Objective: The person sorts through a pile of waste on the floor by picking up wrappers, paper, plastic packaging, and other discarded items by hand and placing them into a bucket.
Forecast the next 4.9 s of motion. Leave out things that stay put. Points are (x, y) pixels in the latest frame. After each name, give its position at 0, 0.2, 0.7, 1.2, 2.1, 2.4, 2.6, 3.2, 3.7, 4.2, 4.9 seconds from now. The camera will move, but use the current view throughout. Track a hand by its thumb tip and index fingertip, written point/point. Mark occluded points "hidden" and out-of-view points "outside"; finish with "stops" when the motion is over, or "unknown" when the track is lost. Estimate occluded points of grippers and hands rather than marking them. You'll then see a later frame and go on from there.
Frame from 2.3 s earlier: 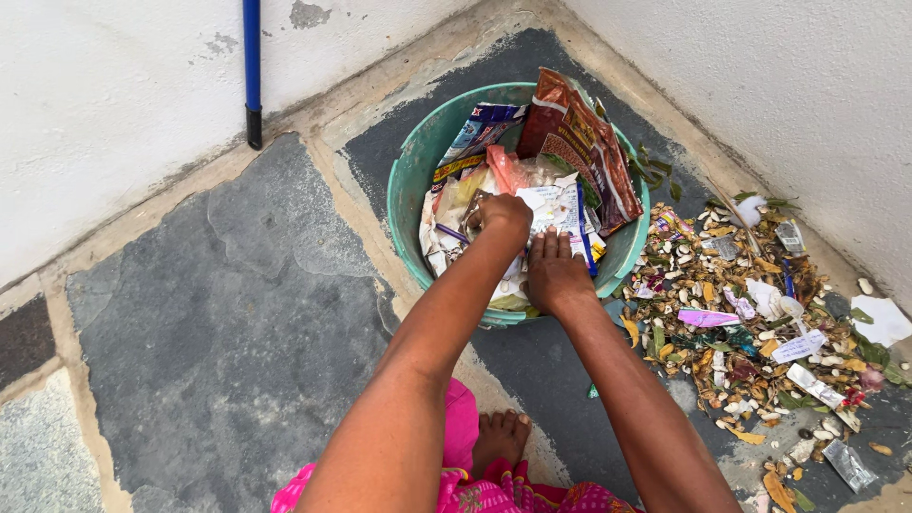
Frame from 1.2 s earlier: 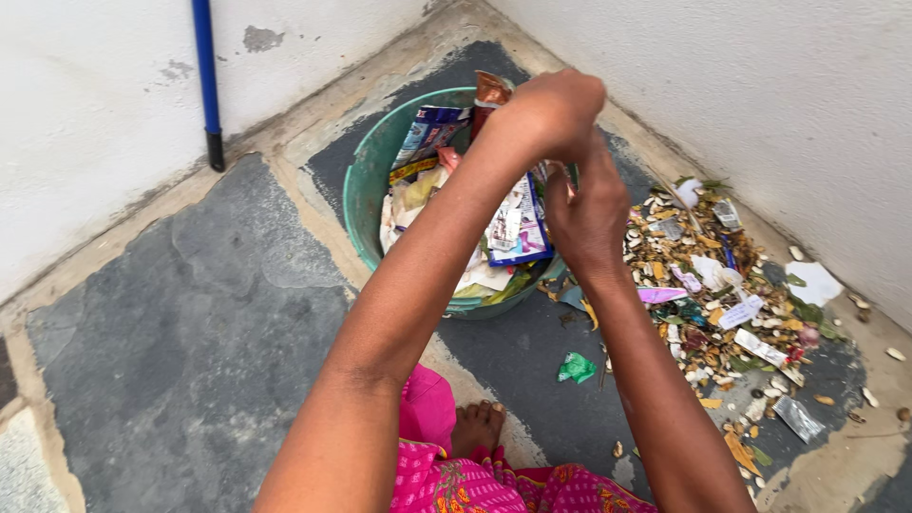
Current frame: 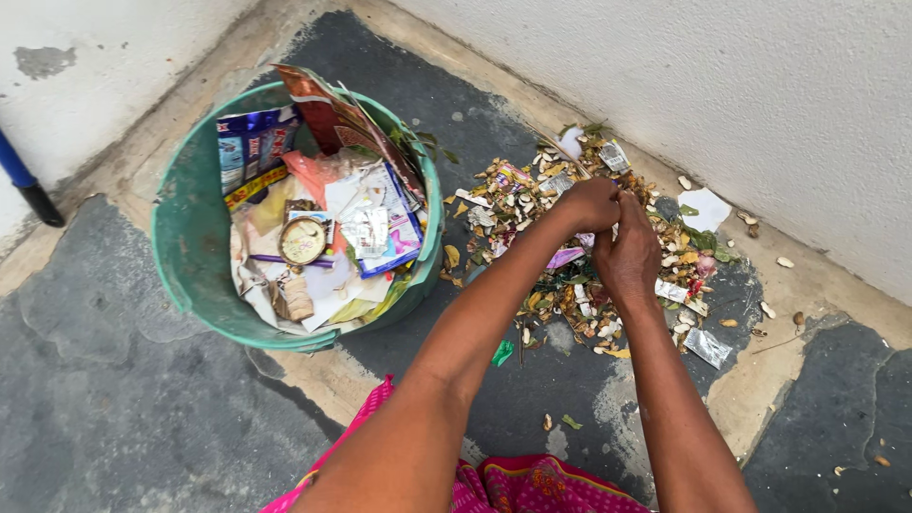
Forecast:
small silver printed sachet: (557, 184) (557, 184) (557, 184) (557, 184) (579, 208) (586, 216) (602, 221) (622, 192) (547, 161) (412, 182) (337, 244)
left hand: (621, 205)/(617, 204) (620, 225)/(607, 223) (584, 221)/(574, 216) (542, 214)/(544, 195) (540, 229)/(539, 212) (570, 222)/(569, 207) (592, 233)/(603, 210) (598, 199)/(601, 191) (514, 157)/(528, 147) (390, 167)/(401, 158) (350, 221)/(342, 219)
right hand: (606, 221)/(623, 191) (627, 230)/(630, 202) (622, 219)/(621, 198) (587, 207)/(580, 194) (579, 207)/(566, 195) (601, 222)/(595, 212) (615, 225)/(618, 214) (621, 202)/(620, 196) (547, 173)/(545, 161) (413, 179)/(403, 170) (342, 281)/(334, 252)

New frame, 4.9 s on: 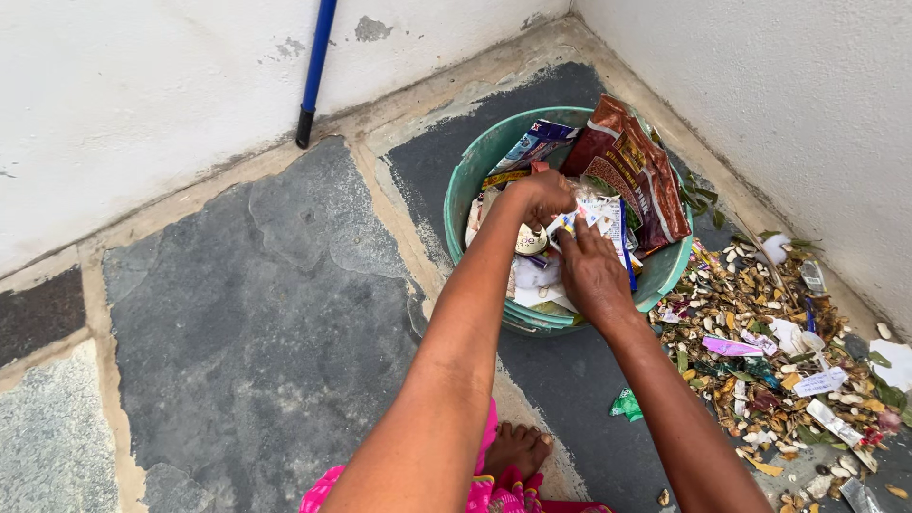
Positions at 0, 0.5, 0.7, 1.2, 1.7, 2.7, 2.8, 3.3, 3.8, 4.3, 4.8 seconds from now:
long white printed wrapper: (834, 422) (834, 422) (834, 422) (834, 422) (834, 422) hidden hidden (792, 378) (780, 381) (775, 383) (806, 401)
pale lavender paper slip: (821, 382) (821, 382) (821, 382) (821, 382) (821, 382) (797, 348) (799, 347) (796, 341) (798, 351) (794, 351) (796, 382)
left hand: (571, 211)/(564, 208) (543, 215)/(550, 210) (552, 211)/(553, 207) (618, 190)/(612, 195) (787, 158)/(777, 168) (830, 332)/(838, 309) (820, 337)/(833, 316) (786, 349)/(792, 338) (787, 353)/(814, 343) (773, 355)/(796, 344) (771, 351)/(798, 343)
right hand: (561, 255)/(562, 230) (563, 272)/(557, 237) (564, 274)/(561, 238) (578, 257)/(580, 215) (696, 232)/(731, 186) (865, 344)/(900, 318) (854, 354)/(889, 330) (823, 394)/(846, 374) (817, 405)/(830, 385) (815, 411)/(822, 390) (835, 420)/(827, 412)

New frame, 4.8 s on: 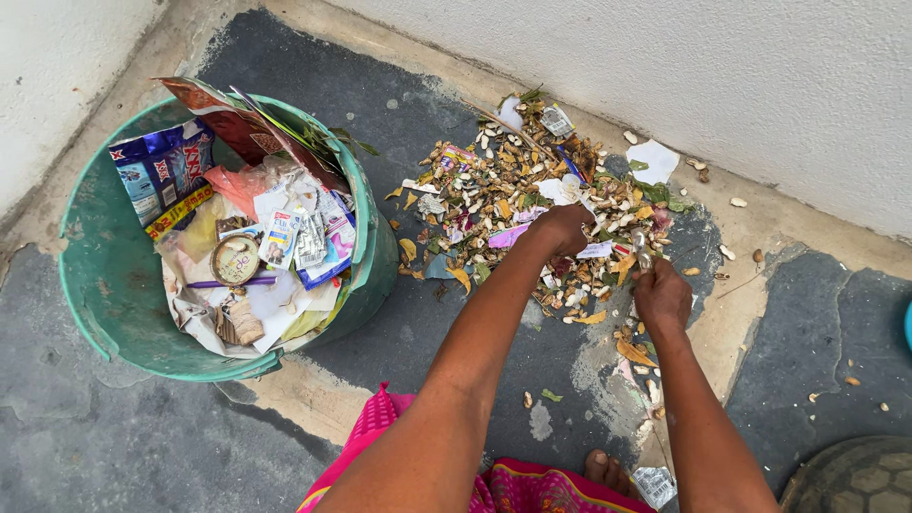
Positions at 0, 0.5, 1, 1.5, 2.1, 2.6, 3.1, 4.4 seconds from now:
long white printed wrapper: (641, 256) (615, 236) (600, 222) (584, 197) (467, 149) (222, 188) (254, 266) hidden
left hand: (570, 244)/(592, 219) (578, 237)/(600, 196) (582, 210)/(584, 203) (565, 187)/(570, 160) (461, 118)/(483, 99) (246, 146)/(264, 134) (265, 230)/(282, 233) (264, 225)/(261, 213)
right hand: (650, 275)/(644, 269) (628, 255)/(623, 243) (619, 235)/(612, 217) (606, 221)/(603, 193) (507, 163)/(509, 141) (298, 188)/(288, 158) (285, 267)/(271, 254) (273, 298)/(281, 280)

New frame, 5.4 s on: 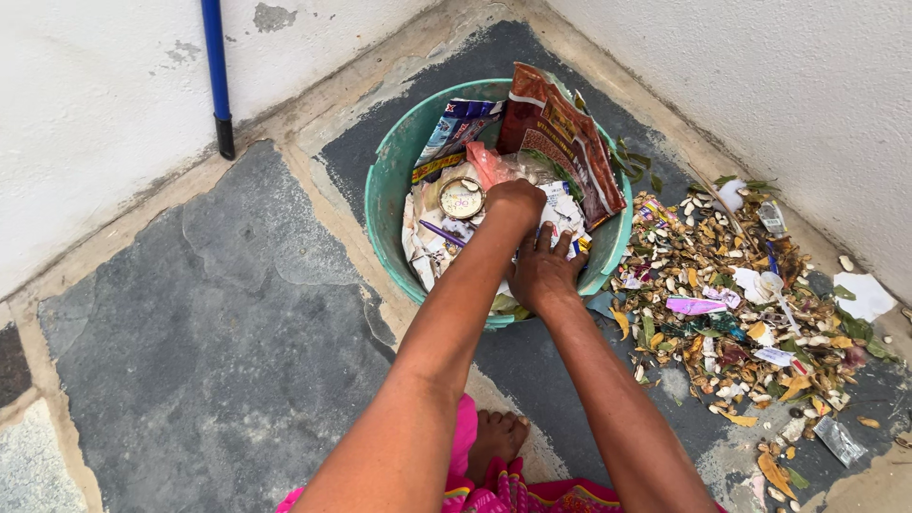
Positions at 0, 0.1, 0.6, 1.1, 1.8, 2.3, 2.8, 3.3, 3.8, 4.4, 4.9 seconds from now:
pink-purple wrapper: (695, 305) (695, 305) (695, 305) (695, 305) (695, 305) (695, 305) (695, 305) (695, 305) (695, 305) (695, 305) (689, 287)
left hand: (522, 237)/(528, 211) (531, 222)/(530, 206) (491, 247)/(520, 187) (504, 253)/(520, 198) (509, 245)/(523, 202) (536, 189)/(532, 152) (834, 134)/(789, 140) (803, 266)/(758, 260) (744, 279)/(712, 275) (723, 267)/(688, 272) (723, 250)/(694, 264)
right hand: (508, 262)/(531, 227) (508, 264)/(533, 226) (495, 275)/(531, 230) (501, 292)/(528, 233) (503, 290)/(531, 231) (521, 239)/(541, 196) (752, 173)/(764, 187) (841, 293)/(848, 273) (769, 329)/(776, 316) (726, 304)/(727, 286) (714, 302)/(729, 260)

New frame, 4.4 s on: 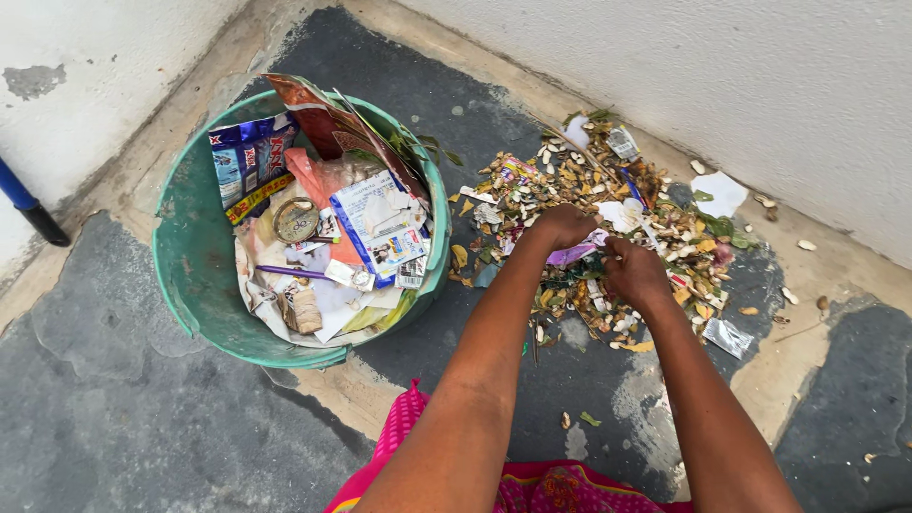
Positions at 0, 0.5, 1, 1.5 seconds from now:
pink-purple wrapper: (571, 255) (571, 251) (578, 244) (611, 184)
left hand: (602, 219)/(576, 232) (596, 203)/(581, 221) (603, 192)/(590, 203) (613, 157)/(614, 165)
right hand: (605, 260)/(604, 240) (597, 260)/(601, 213) (593, 244)/(593, 222) (619, 188)/(613, 176)

